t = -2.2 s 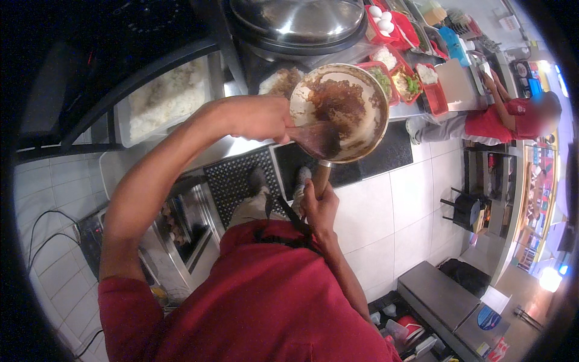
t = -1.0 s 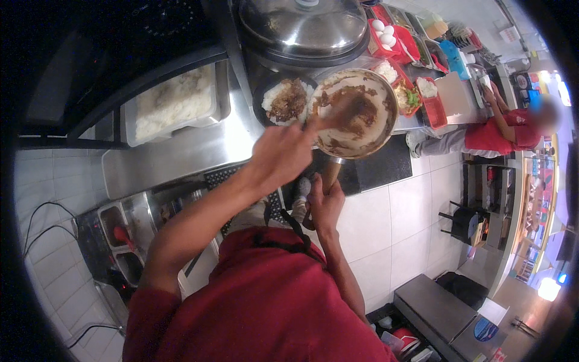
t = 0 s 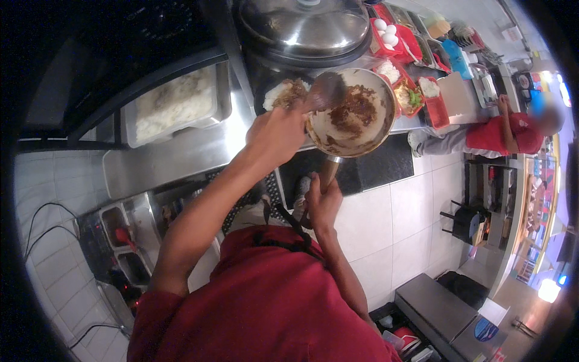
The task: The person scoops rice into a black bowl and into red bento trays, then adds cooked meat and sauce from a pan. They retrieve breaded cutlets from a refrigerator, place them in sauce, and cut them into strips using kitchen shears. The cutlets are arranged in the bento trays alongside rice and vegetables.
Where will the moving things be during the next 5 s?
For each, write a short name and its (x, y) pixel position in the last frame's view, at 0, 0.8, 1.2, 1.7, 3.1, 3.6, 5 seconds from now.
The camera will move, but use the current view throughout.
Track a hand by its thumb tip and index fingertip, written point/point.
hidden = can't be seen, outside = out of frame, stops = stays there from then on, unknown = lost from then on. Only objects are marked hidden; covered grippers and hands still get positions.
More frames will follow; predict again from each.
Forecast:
cream frying pan with wooden handle: (350, 113) (355, 109) (354, 112) (340, 109) (338, 113) (350, 114) (415, 117)
wooden spoon: (313, 102) (321, 103) (317, 111) (339, 124) (275, 112) (262, 109) (271, 109)
left hand: (301, 118)/(295, 112) (308, 123)/(308, 111) (305, 131)/(304, 117) (318, 135)/(314, 124) (264, 134)/(265, 121) (251, 130)/(250, 118) (269, 117)/(258, 127)
right hand: (314, 175)/(316, 182) (314, 173)/(318, 176) (315, 175)/(319, 178) (310, 175)/(315, 177) (308, 176)/(312, 180) (315, 173)/(318, 180) (397, 183)/(396, 194)

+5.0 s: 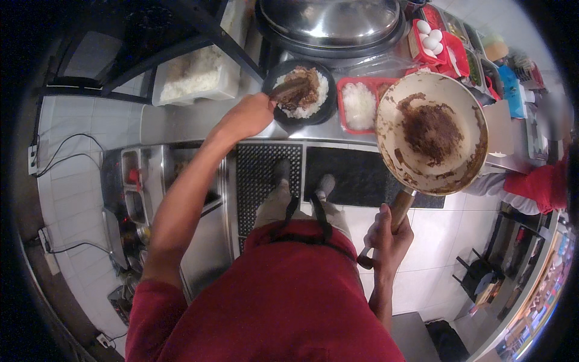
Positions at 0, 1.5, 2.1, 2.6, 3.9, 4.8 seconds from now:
cream frying pan with wooden handle: (432, 134) (370, 129) (362, 127) (346, 108) (361, 117) (387, 138)
wooden spoon: (279, 94) (275, 136) (291, 140) (297, 88) (298, 154) (254, 83)
left hand: (273, 101)/(264, 109) (266, 158)/(265, 147) (279, 159)/(288, 131) (268, 125)/(295, 84) (275, 155)/(282, 148) (249, 107)/(248, 78)
right hand: (387, 205)/(383, 218) (357, 211)/(360, 222) (339, 207)/(341, 217) (331, 199)/(339, 204) (335, 204)/(339, 208) (355, 206)/(355, 218)

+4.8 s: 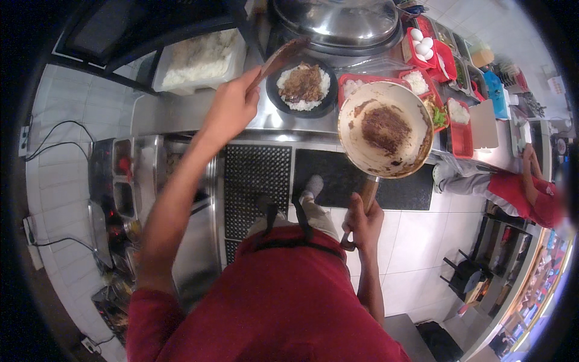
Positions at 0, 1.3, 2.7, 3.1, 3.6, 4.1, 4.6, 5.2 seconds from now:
cream frying pan with wooden handle: (385, 129) (378, 116) (178, 146) (106, 164) (91, 168) stops
wooden spoon: (266, 71) (284, 93) (187, 191) (123, 251) (157, 287) (160, 288) (155, 284) (160, 283)
left hand: (259, 93)/(260, 66) (263, 117)/(278, 90) (188, 208)/(201, 211) (133, 261)/(137, 253) (169, 291)/(173, 287) (174, 293)/(177, 289) (167, 290)/(171, 288) (173, 289)/(176, 287)
right hand: (355, 193)/(355, 205) (359, 186)/(360, 198) (233, 190)/(248, 196) (145, 170)/(153, 172) (108, 161)/(117, 153) (111, 161)/(118, 148) (107, 149)/(106, 143) (115, 164)/(112, 174)

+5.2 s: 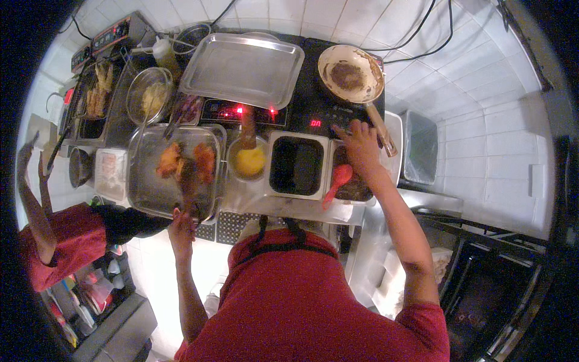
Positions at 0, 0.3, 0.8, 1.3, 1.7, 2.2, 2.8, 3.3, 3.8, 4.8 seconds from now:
red plastic measuring scoop: (337, 183) (337, 183) (337, 183) (337, 183) (339, 180) (341, 171) (341, 174) (348, 108) (351, 63) (292, 181)
left hand: (185, 214)/(190, 217) (187, 214)/(188, 213) (171, 174)/(165, 164) (231, 175)/(230, 164) (327, 211)/(332, 199) (330, 182)/(330, 177) (319, 170)/(313, 181) (319, 108)/(317, 118) (331, 76)/(335, 70) (272, 181)/(267, 189)
right hand: (351, 140)/(338, 125) (349, 144)/(340, 126) (383, 187)/(388, 191) (390, 227)/(385, 237) (370, 212)/(365, 215) (363, 206)/(352, 205) (362, 210)/(352, 208) (368, 225)/(359, 222) (366, 235)/(358, 232) (364, 230)/(356, 227)

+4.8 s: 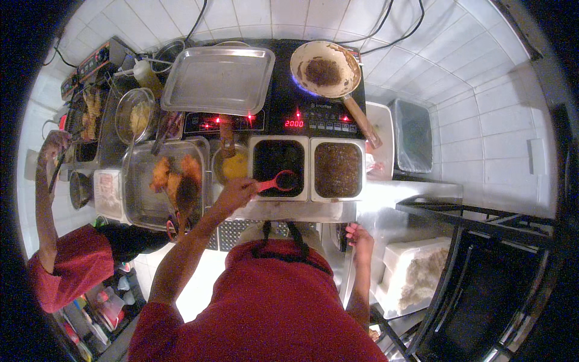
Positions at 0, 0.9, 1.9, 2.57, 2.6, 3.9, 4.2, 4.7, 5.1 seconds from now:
red plastic measuring scoop: (275, 183) (314, 61) (271, 176) (308, 67) (309, 67) (323, 181) stops
flat rectangular steel tray: (218, 80) (218, 80) (218, 80) (218, 80) (218, 80) (218, 80) (218, 80) (218, 80) (232, 74)
left hand: (257, 185)/(254, 193) (298, 73)/(302, 66) (251, 180)/(250, 187) (294, 80)/(295, 74) (293, 81)/(295, 74) (229, 321)/(214, 316) (235, 323)/(225, 320) (160, 259)/(154, 252) (159, 231)/(157, 223)
right hand: (359, 227)/(351, 225) (360, 245)/(353, 241) (358, 233)/(350, 230) (365, 238)/(358, 235) (366, 237)/(359, 234) (220, 293)/(211, 289) (216, 262)/(214, 257) (265, 94)/(265, 99) (286, 102)/(287, 90)

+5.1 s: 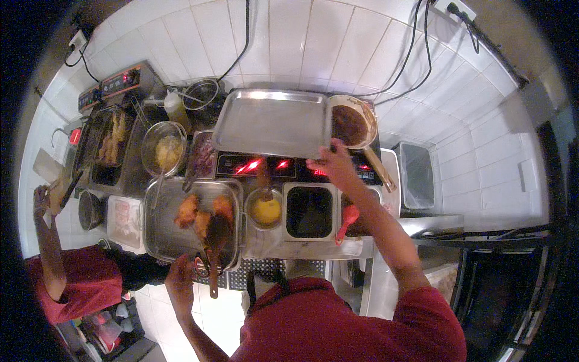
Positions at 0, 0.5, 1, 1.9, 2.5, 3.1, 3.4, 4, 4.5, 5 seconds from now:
flat rectangular steel tray: (273, 123) (353, 118) (299, 121) (355, 129) hidden hidden hidden hidden hidden hidden
gray lower refrigerator door: outside outside outside outside outside outside outside outside (146, 360) (139, 357)
left hand: (190, 266)/(187, 257) (195, 252)/(194, 244) (201, 273)/(201, 267) (214, 310)/(211, 302) outside outside outside unknown
right hand: (318, 152)/(317, 141) (400, 155)/(405, 150) (360, 152)/(365, 137) (394, 159)/(394, 149) outside outside outside outside outside outside

